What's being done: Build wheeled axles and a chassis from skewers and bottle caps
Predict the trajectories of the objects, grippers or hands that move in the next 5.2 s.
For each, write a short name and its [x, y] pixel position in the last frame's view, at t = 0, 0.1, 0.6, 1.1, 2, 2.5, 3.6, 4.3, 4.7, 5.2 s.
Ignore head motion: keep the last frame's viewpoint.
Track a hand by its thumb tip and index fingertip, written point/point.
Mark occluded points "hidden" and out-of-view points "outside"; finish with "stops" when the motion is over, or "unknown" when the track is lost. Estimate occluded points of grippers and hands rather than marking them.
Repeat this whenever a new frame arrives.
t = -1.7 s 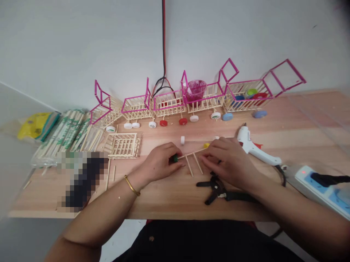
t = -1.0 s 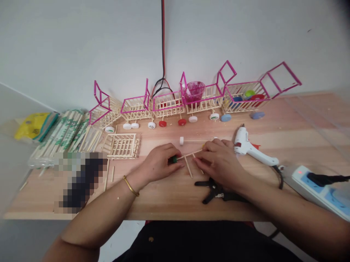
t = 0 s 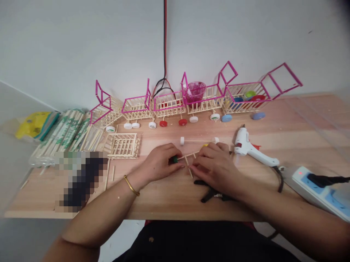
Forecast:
left hand: [185, 165]/[182, 160] [185, 165]/[182, 160] [185, 165]/[184, 159] [184, 165]/[184, 159] [184, 166]/[183, 157] [182, 164]/[183, 150] [184, 165]/[182, 157] stops
right hand: [192, 165]/[198, 169] [190, 166]/[197, 169] [189, 164]/[195, 169] [190, 164]/[196, 169] [216, 139]/[218, 144] [211, 154]/[209, 143] [198, 159]/[203, 161] [198, 158]/[203, 164] [198, 159]/[203, 165] [215, 140]/[217, 147]

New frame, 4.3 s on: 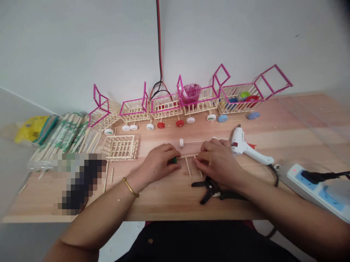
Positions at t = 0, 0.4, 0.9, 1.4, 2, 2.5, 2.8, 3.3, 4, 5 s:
dark-handled pruning shears: [213, 188] [213, 188] [213, 188] [213, 188] [213, 188] [213, 188] [213, 188] [213, 188] [222, 200] [221, 197]
left hand: [181, 166]/[180, 158] [181, 166]/[181, 158] [181, 166]/[181, 158] [181, 166]/[180, 159] [181, 166]/[180, 159] [181, 166]/[180, 159] [181, 166]/[181, 159] [182, 167]/[180, 159] [183, 169]/[180, 157] [181, 169]/[182, 151]
right hand: [195, 158]/[200, 164] [195, 159]/[201, 165] [211, 140]/[212, 147] [193, 161]/[198, 165] [186, 165]/[193, 169] [187, 165]/[193, 170] [187, 165]/[193, 170] [198, 165]/[205, 171] [218, 183]/[223, 182] [214, 156]/[209, 150]

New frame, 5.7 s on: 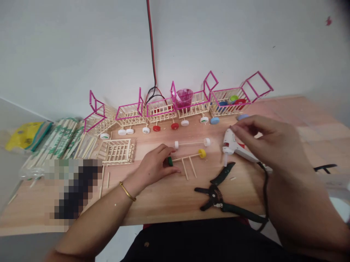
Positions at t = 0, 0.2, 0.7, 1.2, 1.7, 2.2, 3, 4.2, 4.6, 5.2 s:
white hot glue gun: [236, 148] [236, 148] [235, 145] [216, 148] [212, 153] [211, 154] [218, 150] [219, 151] [236, 136] [236, 142]
left hand: [180, 171]/[177, 152] [177, 161]/[176, 151] [174, 159]/[173, 154] [179, 170]/[176, 157] stops
right hand: [235, 129]/[235, 131] [256, 125]/[258, 127] [234, 150]/[236, 147] [210, 158]/[214, 161] [205, 160]/[213, 165] [203, 161]/[211, 165] [209, 158]/[216, 162] [210, 160]/[217, 163] [220, 146]/[230, 145] [234, 148]/[239, 140]

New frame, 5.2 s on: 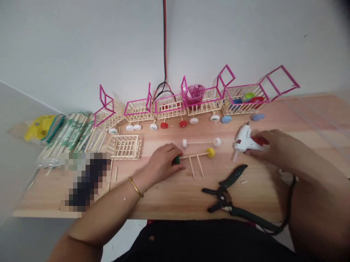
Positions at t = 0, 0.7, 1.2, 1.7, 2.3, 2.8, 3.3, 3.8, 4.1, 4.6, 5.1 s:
white hot glue gun: [248, 143] [241, 141] stops
left hand: [186, 168]/[182, 157] [183, 157]/[182, 154] [173, 148]/[172, 157] [172, 144]/[168, 157] [179, 150]/[174, 154] [176, 146]/[172, 154] [179, 149]/[175, 152] [180, 150]/[176, 150] [188, 164]/[182, 148] [186, 159]/[182, 149] [179, 151]/[179, 150]
right hand: [246, 149]/[252, 141] [225, 147]/[232, 151] [228, 144]/[230, 146] [225, 145]/[226, 146] [223, 149]/[223, 147] [223, 148]/[223, 148] [226, 149]/[225, 151] [222, 150]/[222, 151] [218, 153]/[218, 152] [216, 156]/[213, 150] [215, 159]/[210, 150]

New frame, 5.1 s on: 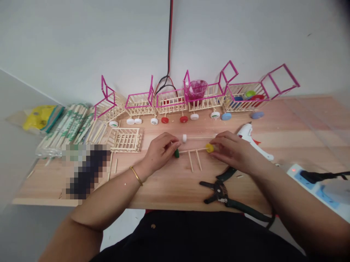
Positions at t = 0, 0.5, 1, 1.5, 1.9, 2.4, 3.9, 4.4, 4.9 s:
unpainted wooden cart basket with handle: [126, 140] [126, 140] [126, 140] [126, 140] [126, 140] [126, 140] [110, 86] [127, 100] [124, 98]
left hand: [180, 145]/[179, 144] [188, 161]/[185, 144] [187, 160]/[186, 147] [178, 145]/[169, 155] [178, 146]/[170, 155] [175, 144]/[181, 140] [130, 112]/[137, 106] [129, 108]/[131, 102] [124, 135]/[122, 137]
right hand: [214, 153]/[209, 144] [214, 154]/[209, 144] [214, 154]/[210, 144] [218, 148]/[218, 146] [224, 143]/[224, 143] [223, 144]/[222, 145] [221, 147]/[220, 147] stops

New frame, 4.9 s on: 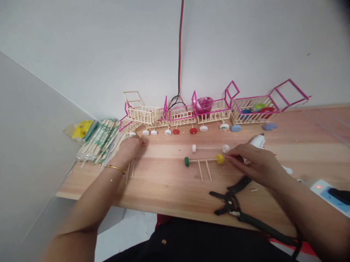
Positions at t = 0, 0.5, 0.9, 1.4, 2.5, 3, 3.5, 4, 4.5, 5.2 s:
short wooden stick: hidden [143, 143] [152, 135] [207, 153] [204, 163] [204, 164] [205, 164] [181, 146] [132, 152] [193, 160]
left hand: [142, 143]/[140, 146] [142, 144]/[142, 144] [156, 138]/[158, 137] [211, 156]/[208, 148] [195, 159]/[201, 153] [202, 165]/[200, 166] [201, 165]/[201, 167] [180, 149]/[176, 152] [132, 151]/[131, 153] [186, 163]/[187, 163]
right hand: [229, 157]/[228, 158] [229, 158]/[229, 158] [230, 158]/[229, 158] [224, 163]/[220, 156] [209, 164]/[210, 164] [207, 164]/[209, 165] [209, 165]/[209, 165] [212, 164]/[210, 163] [213, 166]/[211, 166] [216, 162]/[214, 162]

